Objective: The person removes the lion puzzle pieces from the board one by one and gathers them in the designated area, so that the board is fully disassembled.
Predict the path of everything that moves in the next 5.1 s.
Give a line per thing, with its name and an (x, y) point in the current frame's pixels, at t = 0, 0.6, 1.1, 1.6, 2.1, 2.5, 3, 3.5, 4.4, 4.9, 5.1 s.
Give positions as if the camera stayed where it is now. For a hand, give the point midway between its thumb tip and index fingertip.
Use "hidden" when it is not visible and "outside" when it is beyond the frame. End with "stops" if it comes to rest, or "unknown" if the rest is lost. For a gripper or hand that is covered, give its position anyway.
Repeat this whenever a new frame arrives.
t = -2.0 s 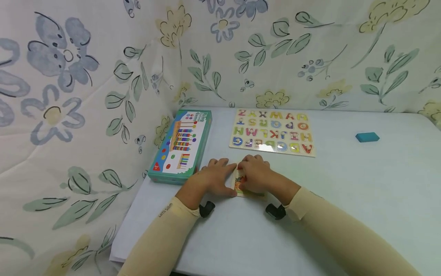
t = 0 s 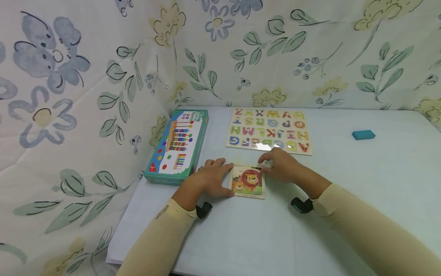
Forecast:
puzzle piece with top of lion mane: (248, 171) (246, 170) (251, 164) (289, 169) (291, 172) hidden hidden hidden (295, 173) stops
corner puzzle piece with mane and dark foliage: (258, 172) (258, 172) (258, 172) (258, 172) (258, 172) (258, 172) (257, 172) (257, 169) (312, 175) (315, 177) (314, 177)
right hand: (260, 168) (242, 175) (251, 165) (291, 171) (292, 174) (274, 170) (251, 178) (253, 172) (312, 174) (312, 173) (300, 168)

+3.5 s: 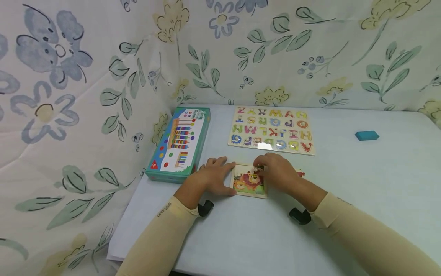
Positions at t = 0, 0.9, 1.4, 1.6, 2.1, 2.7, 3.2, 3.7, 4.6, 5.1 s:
corner puzzle piece with mane and dark foliage: (260, 169) (315, 175) (318, 178) stops
puzzle piece with greenery and cub ear: (239, 179) (239, 179) (239, 179) (239, 179) (239, 179) (239, 176) (246, 173) (276, 182) hidden hidden
right hand: (255, 172) (315, 174) (315, 173) (303, 168) (245, 177) (236, 179) (246, 172) (277, 184) (260, 179) (245, 182)

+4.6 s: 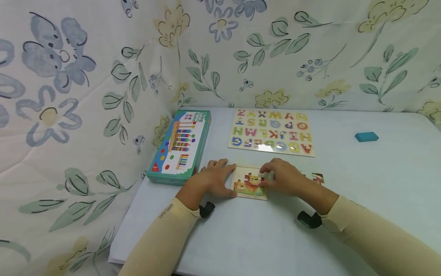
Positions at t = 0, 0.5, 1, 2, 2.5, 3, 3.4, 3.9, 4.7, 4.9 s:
red lion mane puzzle piece: (250, 181) (249, 180) (249, 179) (287, 183) (299, 190) stops
lion face puzzle piece: (258, 182) (258, 182) (258, 182) (258, 182) (258, 182) (258, 182) (258, 182) (258, 180) (288, 177) (306, 184)
right hand: (260, 180) (246, 184) (245, 182) (288, 179) (298, 188) (290, 182) (260, 183) (256, 184) (290, 180) (309, 186)

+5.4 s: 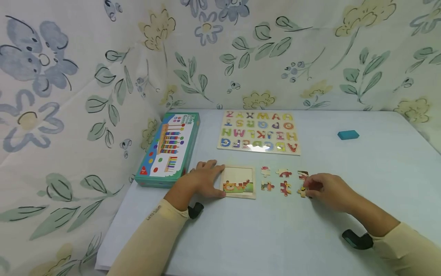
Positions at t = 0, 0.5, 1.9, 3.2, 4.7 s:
green grass corner puzzle piece: (248, 188) (248, 188) (277, 187) (308, 212) (308, 212)
right hand: (306, 194) (296, 186) (279, 187) (268, 185) (237, 189)

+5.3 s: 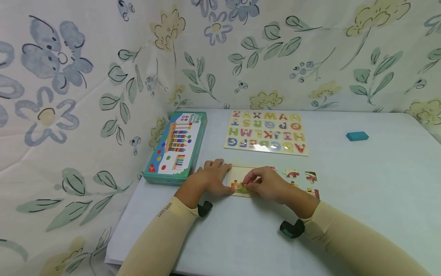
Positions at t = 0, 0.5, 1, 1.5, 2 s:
orange and green edge puzzle piece: (245, 188) (273, 188) (296, 207) (294, 209) hidden
right hand: (246, 186) (274, 189) (298, 208) (282, 201) (238, 186)

